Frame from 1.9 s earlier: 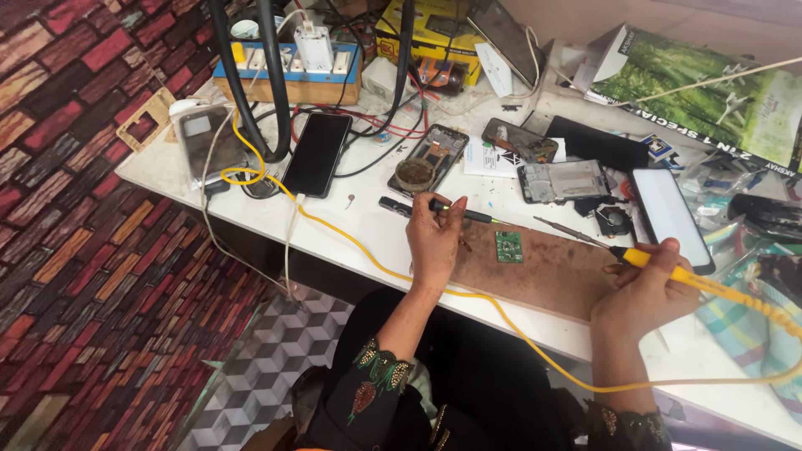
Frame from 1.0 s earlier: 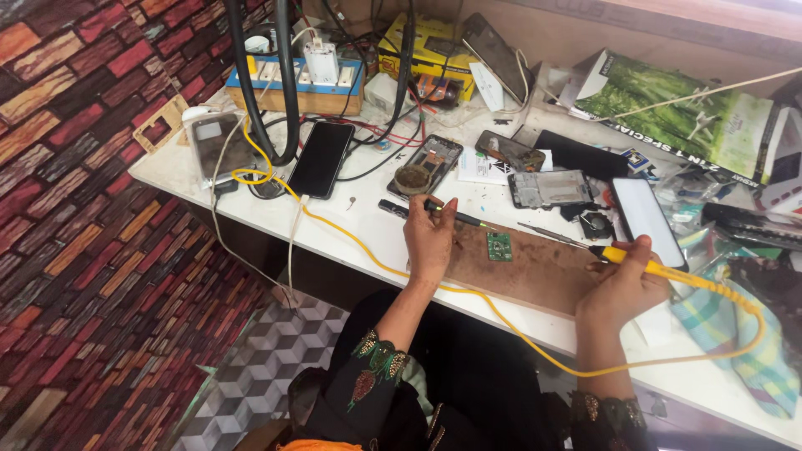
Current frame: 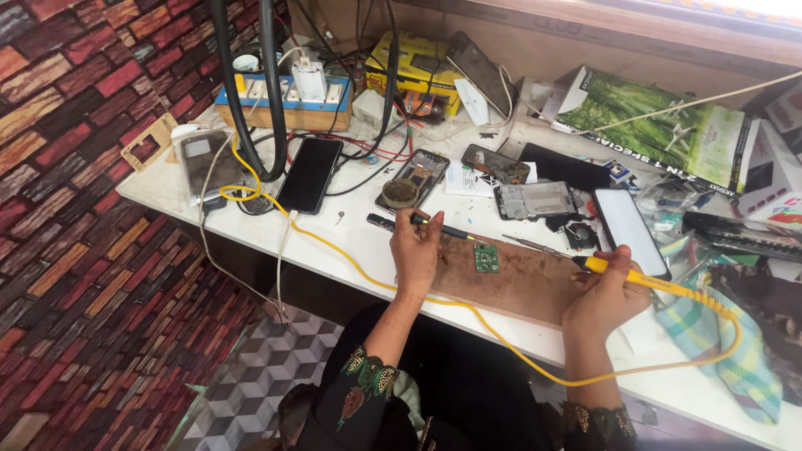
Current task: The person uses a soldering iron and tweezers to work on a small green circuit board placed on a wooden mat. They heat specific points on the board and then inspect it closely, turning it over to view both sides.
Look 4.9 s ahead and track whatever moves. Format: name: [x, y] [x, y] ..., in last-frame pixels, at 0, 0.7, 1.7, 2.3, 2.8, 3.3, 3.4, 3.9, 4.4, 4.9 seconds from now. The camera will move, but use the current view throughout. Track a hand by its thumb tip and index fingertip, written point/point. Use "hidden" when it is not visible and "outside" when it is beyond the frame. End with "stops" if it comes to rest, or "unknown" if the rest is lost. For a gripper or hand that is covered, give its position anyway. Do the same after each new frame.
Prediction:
yellow soldering iron: [604, 267] [604, 266] [604, 260] [605, 260] [607, 260] [604, 261] [603, 260] [603, 261] [627, 267] [619, 275]
right hand: [628, 250]/[605, 257] [626, 249]/[605, 256] [628, 246]/[611, 257] [629, 247]/[607, 257] [631, 247]/[608, 258] [628, 247]/[607, 258] [627, 247]/[607, 257] [626, 248]/[607, 257] [647, 255]/[630, 262] [645, 264]/[622, 266]

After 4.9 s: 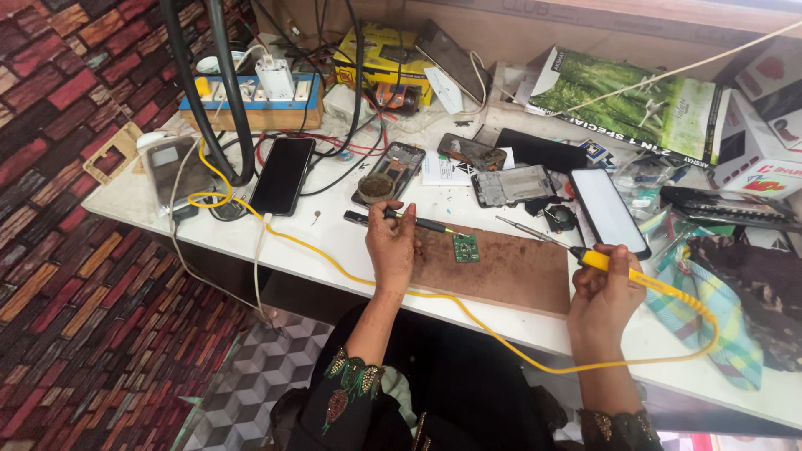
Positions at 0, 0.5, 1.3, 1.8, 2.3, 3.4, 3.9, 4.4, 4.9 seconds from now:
yellow soldering iron: [600, 262] [598, 257] [601, 254] [593, 259] [589, 260] [581, 266] stops
black and green precision screwdriver: [430, 224] [430, 223] [429, 222] [427, 222] [437, 227] [454, 249] [455, 250] [453, 251] [431, 225]
left hand: [414, 207]/[403, 207] [414, 205]/[402, 205] [412, 205]/[402, 205] [411, 205]/[400, 207] [424, 211]/[412, 212] [452, 234]/[436, 231] [453, 235]/[439, 231] [449, 233]/[434, 231] [419, 211]/[404, 213]
right hand: [626, 249]/[603, 252] [626, 251]/[598, 243] [622, 253]/[605, 247] [608, 252]/[592, 246] [602, 256]/[590, 252] [595, 261]/[580, 257] stops

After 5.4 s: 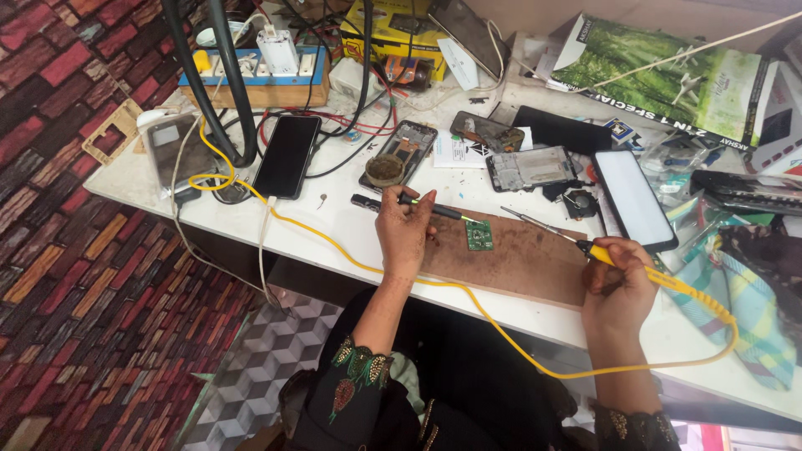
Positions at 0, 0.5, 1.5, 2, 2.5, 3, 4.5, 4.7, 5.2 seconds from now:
yellow soldering iron: [605, 256] [597, 256] [588, 262] stops
right hand: [621, 252]/[603, 246] [606, 253]/[597, 244] [597, 256]/[588, 251] stops

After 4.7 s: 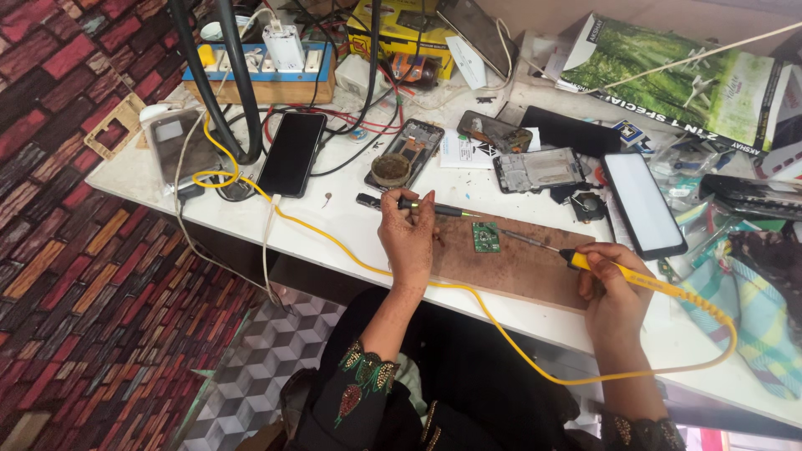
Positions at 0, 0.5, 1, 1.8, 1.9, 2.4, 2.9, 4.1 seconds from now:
yellow soldering iron: [589, 263] [590, 263] [591, 262] [604, 256] [603, 255] [609, 260] [607, 258] [599, 256]
black and green precision screwdriver: [446, 209] [447, 209] [446, 209] [448, 210] [452, 210] [462, 252] [466, 266] [439, 222]
left hand: [433, 197]/[419, 198] [436, 196]/[419, 198] [435, 196]/[418, 199] [434, 196]/[418, 201] [438, 198]/[423, 201] [444, 236]/[431, 224] [461, 257]/[445, 240] [425, 204]/[411, 198]
right hand: [597, 258]/[589, 252] [597, 257]/[590, 252] [598, 257]/[589, 252] [614, 256]/[620, 252] [613, 255]/[619, 252] [621, 258]/[625, 255] [619, 257]/[623, 253] [610, 256]/[614, 253]

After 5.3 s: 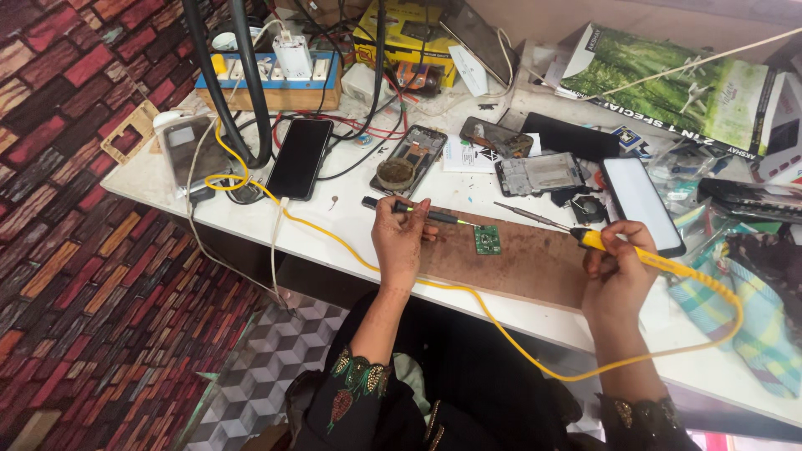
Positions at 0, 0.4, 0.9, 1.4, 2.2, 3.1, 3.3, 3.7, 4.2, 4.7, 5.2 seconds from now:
yellow soldering iron: [599, 241] [603, 243] [598, 244] [590, 248] [592, 249] [586, 251] stops
right hand: [616, 243]/[615, 238] [619, 243]/[615, 239] [612, 244]/[612, 239] [606, 242]/[607, 237] [607, 246]/[604, 242] [601, 247]/[599, 240] stops

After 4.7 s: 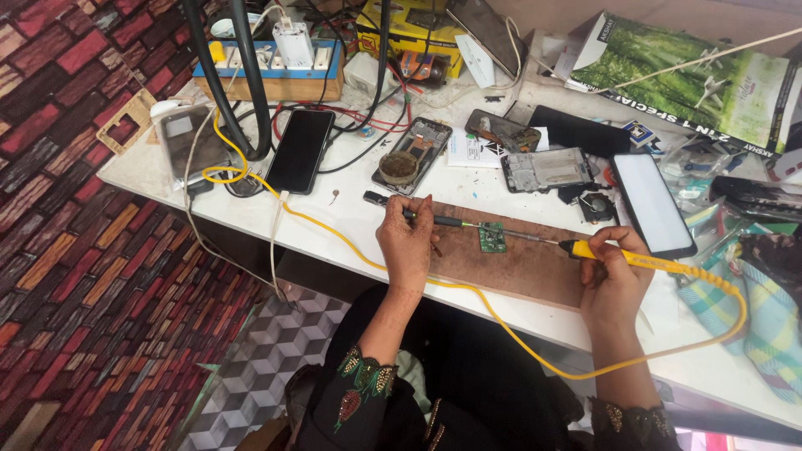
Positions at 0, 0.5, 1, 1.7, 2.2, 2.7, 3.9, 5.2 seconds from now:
yellow soldering iron: [589, 251] [590, 251] [591, 251] [590, 251] [590, 249] [587, 249] [614, 246] [625, 258]
black and green precision screwdriver: [446, 220] [446, 221] [445, 218] [436, 207] [437, 205] [436, 206] [435, 203] [442, 217]
right hand: [602, 245]/[600, 243] [606, 245]/[602, 243] [605, 245]/[603, 242] [604, 245]/[603, 243] [604, 245]/[601, 241] [601, 243]/[598, 242] [629, 245]/[629, 242] [640, 254]/[639, 254]

